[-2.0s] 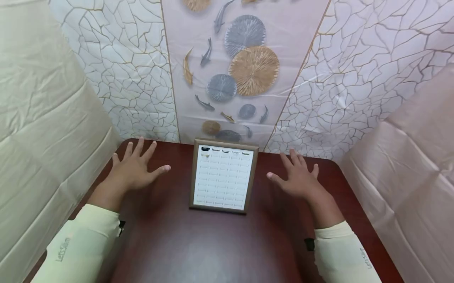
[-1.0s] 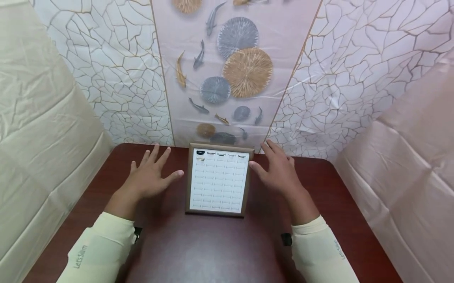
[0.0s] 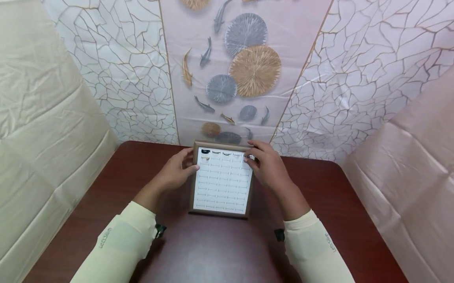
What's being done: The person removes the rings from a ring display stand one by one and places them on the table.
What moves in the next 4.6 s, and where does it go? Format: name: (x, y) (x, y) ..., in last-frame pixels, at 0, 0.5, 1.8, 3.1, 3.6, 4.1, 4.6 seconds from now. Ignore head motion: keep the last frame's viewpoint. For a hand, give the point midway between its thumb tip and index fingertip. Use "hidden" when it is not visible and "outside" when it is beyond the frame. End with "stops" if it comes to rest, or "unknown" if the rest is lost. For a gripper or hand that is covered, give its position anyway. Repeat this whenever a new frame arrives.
thin dark gold ring: (247, 156) (246, 157) (247, 156) (252, 159) (269, 168) (280, 184) (283, 197)
right hand: (249, 158) (250, 158) (252, 157) (258, 161) (274, 171) (283, 184) (288, 195)

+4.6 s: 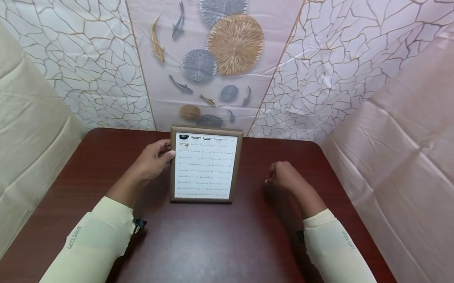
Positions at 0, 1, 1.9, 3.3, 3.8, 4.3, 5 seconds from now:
right hand: (271, 180) (274, 186) (259, 159) (223, 142) (224, 142) (224, 142) (228, 144)

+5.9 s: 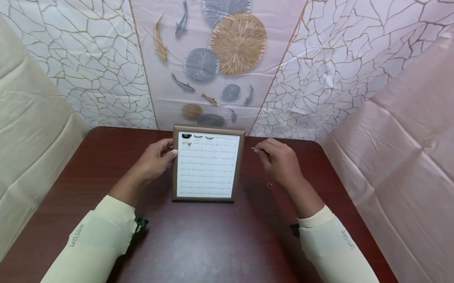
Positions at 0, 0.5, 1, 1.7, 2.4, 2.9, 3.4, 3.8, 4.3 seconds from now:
bright silver ring: (254, 149) (272, 157) (282, 174) (281, 185) (276, 187) (263, 183) stops
right hand: (259, 150) (277, 157) (288, 173) (287, 183) (283, 183) (271, 180) (267, 180) (266, 172) (249, 154)

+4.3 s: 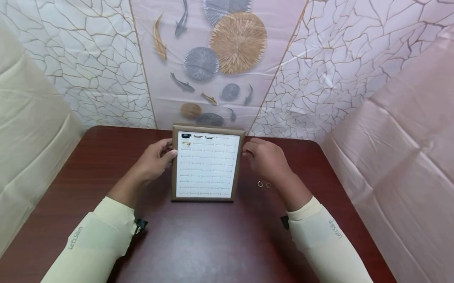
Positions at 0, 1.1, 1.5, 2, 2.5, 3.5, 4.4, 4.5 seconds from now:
thin dark metal ring: (209, 138) (209, 138) (208, 139) (209, 140) (209, 140) (227, 147) (256, 161) (259, 162)
right hand: (249, 153) (214, 141) (215, 141) (216, 141) (216, 141) (234, 148) (261, 160) (264, 162)

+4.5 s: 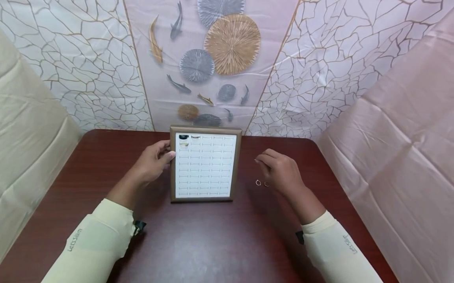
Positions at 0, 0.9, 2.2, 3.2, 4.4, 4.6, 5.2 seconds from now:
thin dark metal ring: (256, 160) (274, 180) (268, 190) stops
right hand: (261, 161) (278, 185) (277, 185) (263, 169) (229, 151) (217, 148) (200, 140)

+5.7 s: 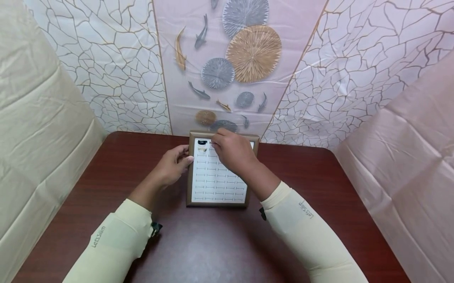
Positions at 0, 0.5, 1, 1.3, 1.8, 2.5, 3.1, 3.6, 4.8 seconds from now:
gold band ring: (212, 143) (212, 143) (214, 143) (227, 146) (239, 151) (257, 163) (274, 181) (279, 192) (274, 197)
right hand: (217, 144) (218, 145) (221, 144) (232, 147) (245, 152) (264, 165) (280, 181) (283, 192) (281, 196)

